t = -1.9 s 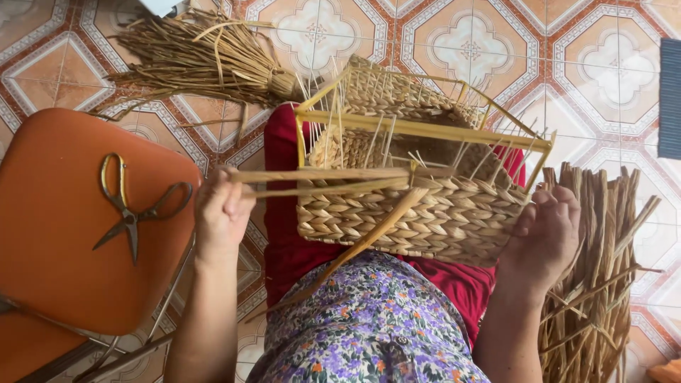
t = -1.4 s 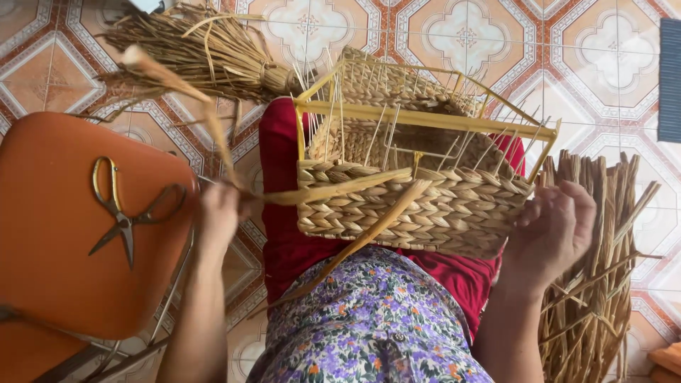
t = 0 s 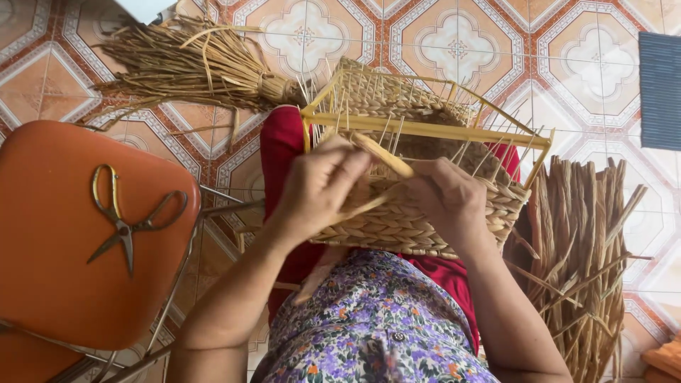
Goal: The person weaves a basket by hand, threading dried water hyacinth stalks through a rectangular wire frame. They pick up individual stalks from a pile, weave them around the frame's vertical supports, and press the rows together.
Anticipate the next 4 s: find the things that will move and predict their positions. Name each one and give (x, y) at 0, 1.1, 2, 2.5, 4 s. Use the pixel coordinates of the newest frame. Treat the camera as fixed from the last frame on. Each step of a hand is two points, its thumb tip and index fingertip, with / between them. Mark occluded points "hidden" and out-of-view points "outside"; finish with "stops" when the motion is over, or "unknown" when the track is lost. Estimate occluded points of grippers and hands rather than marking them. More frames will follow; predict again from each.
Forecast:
woven basket on yellow wire frame: (415, 165) (248, 183) (399, 155) (416, 156) (407, 159)
long dried water hyacinth stalk: (356, 210) (187, 249) (314, 172) (363, 126) (282, 181)
dried water hyacinth stalk: (378, 152) (245, 292) (326, 189) hidden (372, 199)
left hand: (358, 159)/(369, 163) (156, 281)/(150, 273) (309, 203)/(306, 185) (366, 176)/(352, 145) (352, 217)/(347, 167)
right hand: (410, 180)/(415, 169) (226, 226)/(226, 217) (364, 194)/(359, 165) (395, 170)/(398, 163) (387, 165)/(394, 158)

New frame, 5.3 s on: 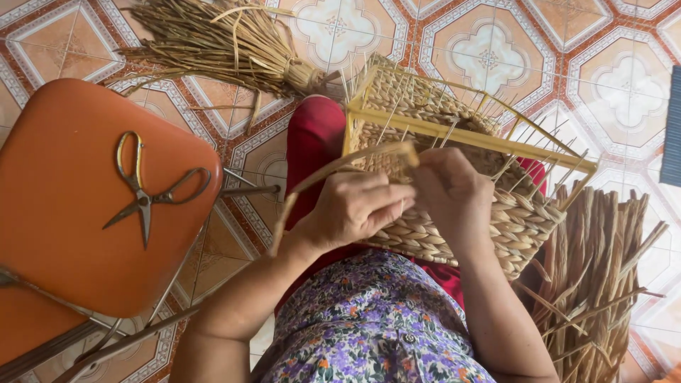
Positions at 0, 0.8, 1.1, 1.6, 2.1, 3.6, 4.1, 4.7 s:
long dried water hyacinth stalk: (335, 165) (312, 161) (355, 174) (312, 119) (277, 164) (322, 105) (342, 202) (331, 186)
dried water hyacinth stalk: hidden (381, 190) (353, 188) hidden hidden hidden hidden (337, 165)
left hand: (408, 193)/(410, 188) (370, 211)/(357, 182) (340, 196)/(331, 185) (377, 159)/(375, 152) (363, 179)/(358, 163) (365, 148)/(368, 134) (371, 154)/(368, 151) (316, 163)/(309, 165)
right hand: (423, 166)/(423, 161) (434, 163)/(437, 151) (378, 190)/(378, 164) (393, 168)/(397, 158) (385, 167)/(378, 153) (384, 159)/(387, 151) (389, 154)/(387, 145) (370, 160)/(376, 153)

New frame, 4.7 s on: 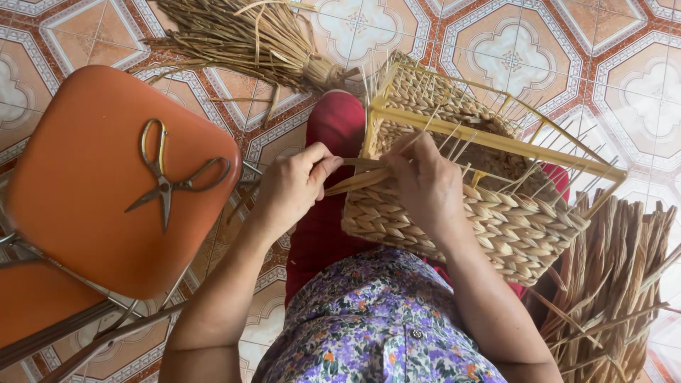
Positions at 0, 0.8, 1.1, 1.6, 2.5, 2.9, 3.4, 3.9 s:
long dried water hyacinth stalk: (351, 183) (325, 161) (334, 52) (349, 109) (356, 124) (304, 135) (318, 159) (358, 156)
dried water hyacinth stalk: (356, 163) hidden hidden (313, 209) (320, 195) (320, 195) (303, 237) hidden
left hand: (337, 159)/(329, 161) (322, 185)/(307, 164) (359, 158)/(357, 151) (369, 144)/(383, 137) (329, 126)/(332, 131) (257, 107)/(264, 108) (347, 179)/(342, 186) (358, 155)/(356, 148)
right hand: (392, 159)/(399, 153) (372, 172)/(374, 157) (385, 157)/(397, 143) (382, 175)/(377, 147) (487, 193)/(481, 179) (489, 193)/(483, 181) (387, 161)/(389, 124) (389, 160)/(384, 131)

